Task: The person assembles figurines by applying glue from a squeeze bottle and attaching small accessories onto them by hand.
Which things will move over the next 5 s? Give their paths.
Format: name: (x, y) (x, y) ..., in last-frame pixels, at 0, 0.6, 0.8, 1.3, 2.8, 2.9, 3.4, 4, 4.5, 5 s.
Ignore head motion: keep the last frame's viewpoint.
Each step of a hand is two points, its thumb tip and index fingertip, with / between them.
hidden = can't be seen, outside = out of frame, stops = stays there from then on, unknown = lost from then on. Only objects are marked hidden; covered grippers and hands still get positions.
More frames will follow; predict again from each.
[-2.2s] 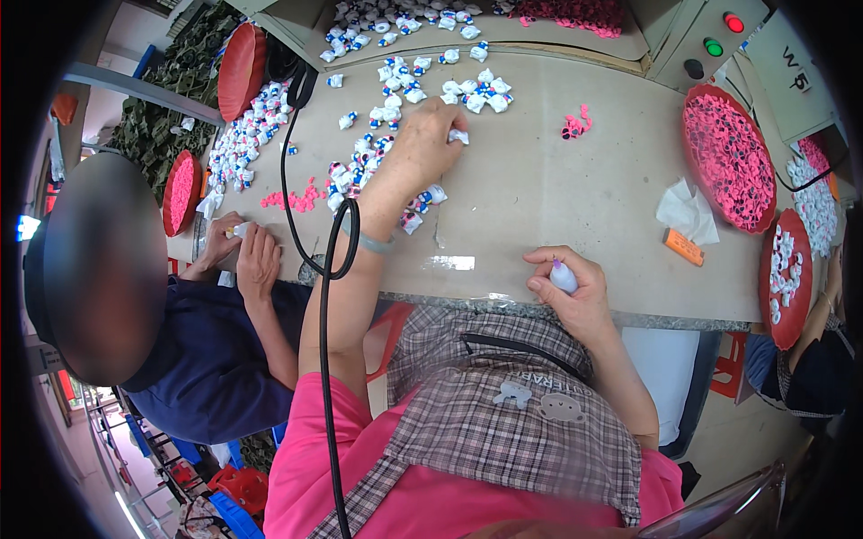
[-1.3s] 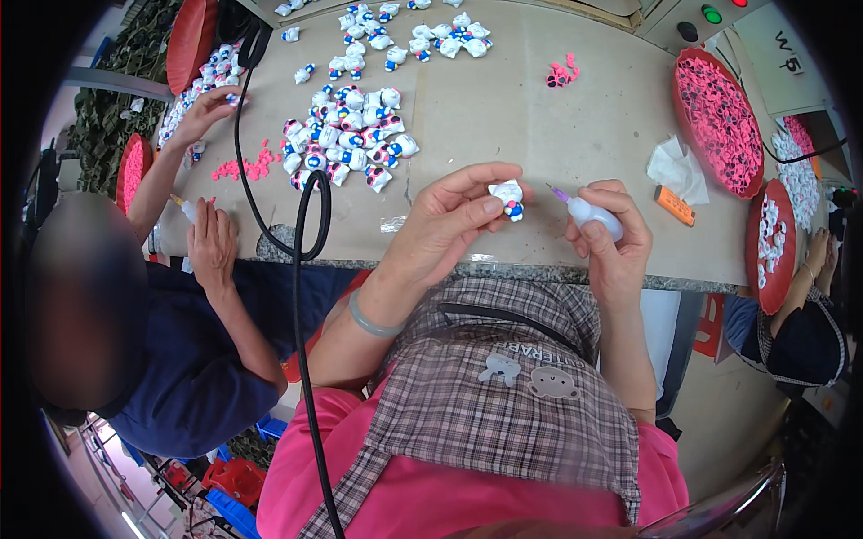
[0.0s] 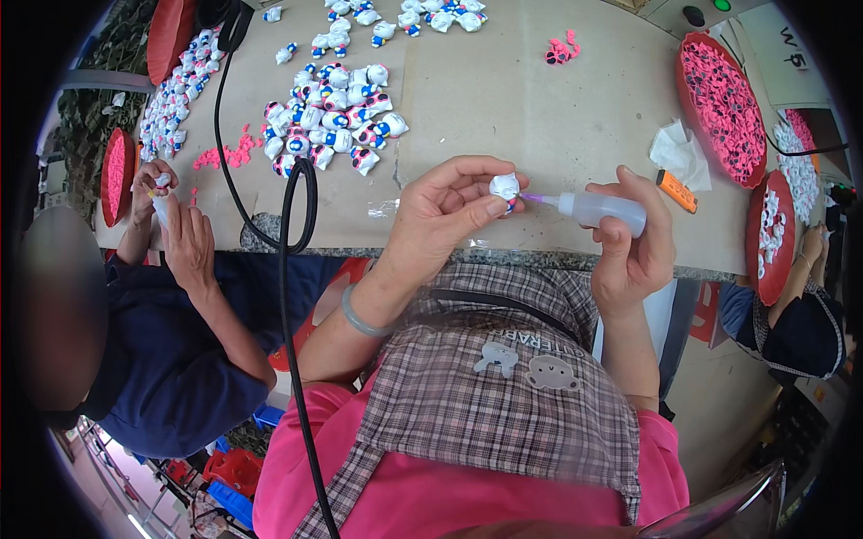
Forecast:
translucent glue squeeze bottle with purple nozzle: (601, 212) (597, 208) (597, 207) (591, 209) hidden hidden (600, 208) (592, 200) (590, 198) (629, 130)
left hand: (502, 202)/(510, 168) (503, 199)/(513, 170) (500, 197)/(511, 168) (499, 194)/(510, 165) (491, 192)/(511, 166) (491, 192)/(512, 166) (484, 188)/(505, 162) (483, 184)/(507, 158) unknown
right hand: (603, 215)/(623, 171) (590, 213)/(616, 171) stops

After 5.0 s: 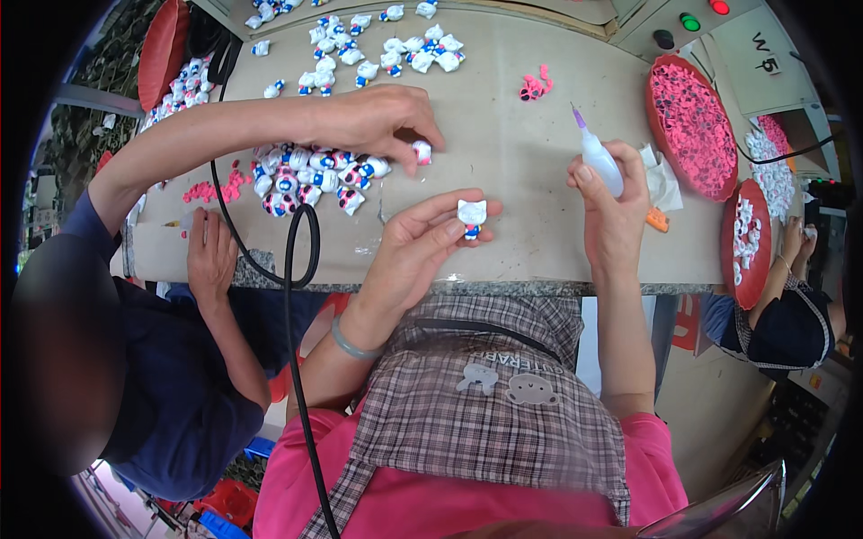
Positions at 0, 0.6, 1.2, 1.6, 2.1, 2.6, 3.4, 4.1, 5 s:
translucent glue squeeze bottle with purple nozzle: (600, 162) (549, 106) (562, 137) (558, 211) (548, 223) (533, 234) (525, 231) (523, 239) (657, 183)
white and blue cat figurine: (472, 217) (481, 223) (482, 220) (486, 219) (497, 229) (488, 232) (478, 227) stops
tiny pink sunglasses accessory: hidden hidden (535, 141) (508, 223) (501, 238) (490, 241) (480, 235) stops
crumpled white tissue: (659, 178) (659, 178) (659, 178) (659, 178) (659, 178) (659, 178) (659, 178) (659, 178) (643, 169)
left hand: (461, 220)/(480, 194) (469, 226)/(491, 199) (472, 226)/(492, 198) (478, 229)/(486, 192) (491, 240)/(501, 212) (484, 240)/(492, 217) (475, 234)/(478, 211) (467, 239)/(471, 210) (464, 227)/(480, 196)
right hand: (582, 164)/(599, 148) (540, 110)/(541, 95) (544, 140)/(547, 129) (521, 226)/(520, 218) (517, 241)/(526, 229) (498, 240)/(517, 224) (487, 232)/(495, 219) (482, 242)/(491, 215) (656, 186)/(659, 168)

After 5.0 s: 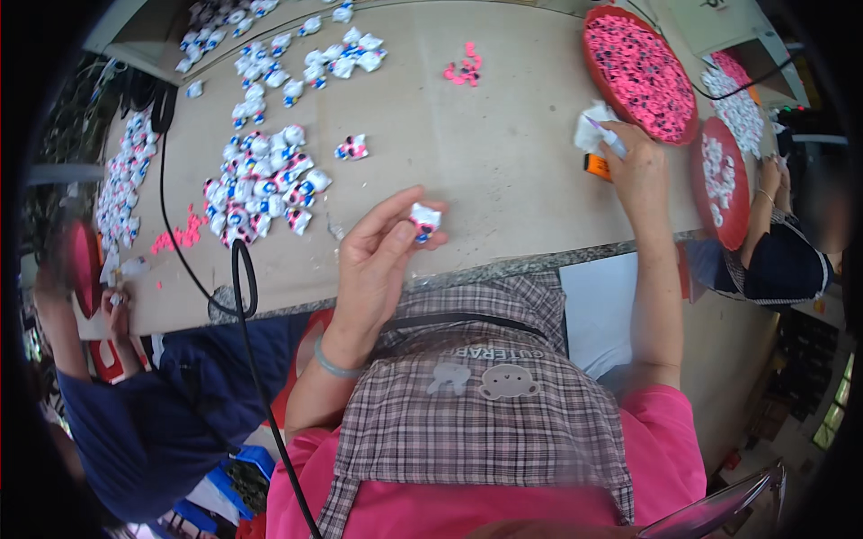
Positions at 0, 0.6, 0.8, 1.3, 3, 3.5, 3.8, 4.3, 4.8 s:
translucent glue squeeze bottle with purple nozzle: (611, 140) (516, 201) (482, 212) (584, 164) (451, 200) (463, 189) (464, 195) (470, 203) (468, 213)
white and blue cat figurine: (425, 221) (433, 220) (430, 227) (424, 222) (319, 207) stops
crumpled white tissue: (593, 128) (458, 197) (436, 210) (526, 156) (555, 130) stops
white cat figurine with pink bow and sunglasses: (352, 148) (352, 148) (352, 148) (352, 148) (402, 210) (411, 215) (412, 217) (413, 219) (417, 223)
left hand: (407, 225)/(420, 190) (431, 235)/(428, 199) (435, 238)/(425, 204) (415, 229)/(422, 195) (392, 210)/(380, 165) (410, 225)/(404, 195) (413, 228)/(406, 204) stops
right hand: (611, 143)/(610, 124) (469, 201)/(478, 186) (438, 225)/(450, 208) (543, 160)/(558, 144) (417, 223)/(394, 138) (428, 205)/(427, 195) (428, 211)/(434, 204) (430, 214)/(428, 200) (435, 216)/(429, 205)

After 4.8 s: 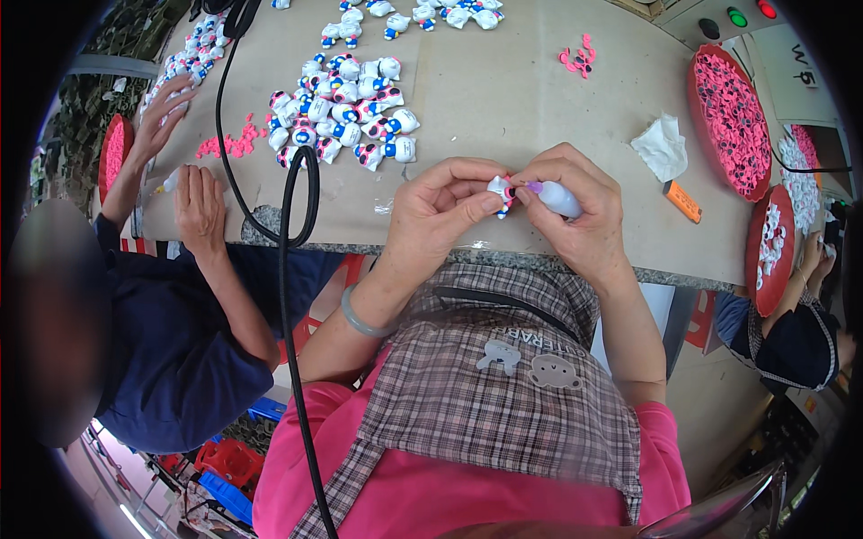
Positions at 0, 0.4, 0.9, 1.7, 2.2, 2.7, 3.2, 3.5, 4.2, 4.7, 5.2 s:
translucent glue squeeze bottle with purple nozzle: (558, 199) (555, 208) (564, 186) (588, 185) (600, 225) (587, 227) (585, 230) (581, 231) (583, 224) stops
left hand: (497, 198)/(499, 169) (500, 208)/(497, 177) (501, 208)/(502, 182) (496, 207)/(510, 185) (495, 203)/(504, 178) (497, 203)/(504, 180) unknown
right hand: (523, 193)/(521, 179) (522, 202)/(519, 183) (524, 188)/(525, 186) (574, 193)/(576, 168) (572, 237)/(620, 186) (557, 236)/(609, 185) (553, 244)/(607, 196) (549, 246)/(598, 199) (552, 235)/(601, 193) stops

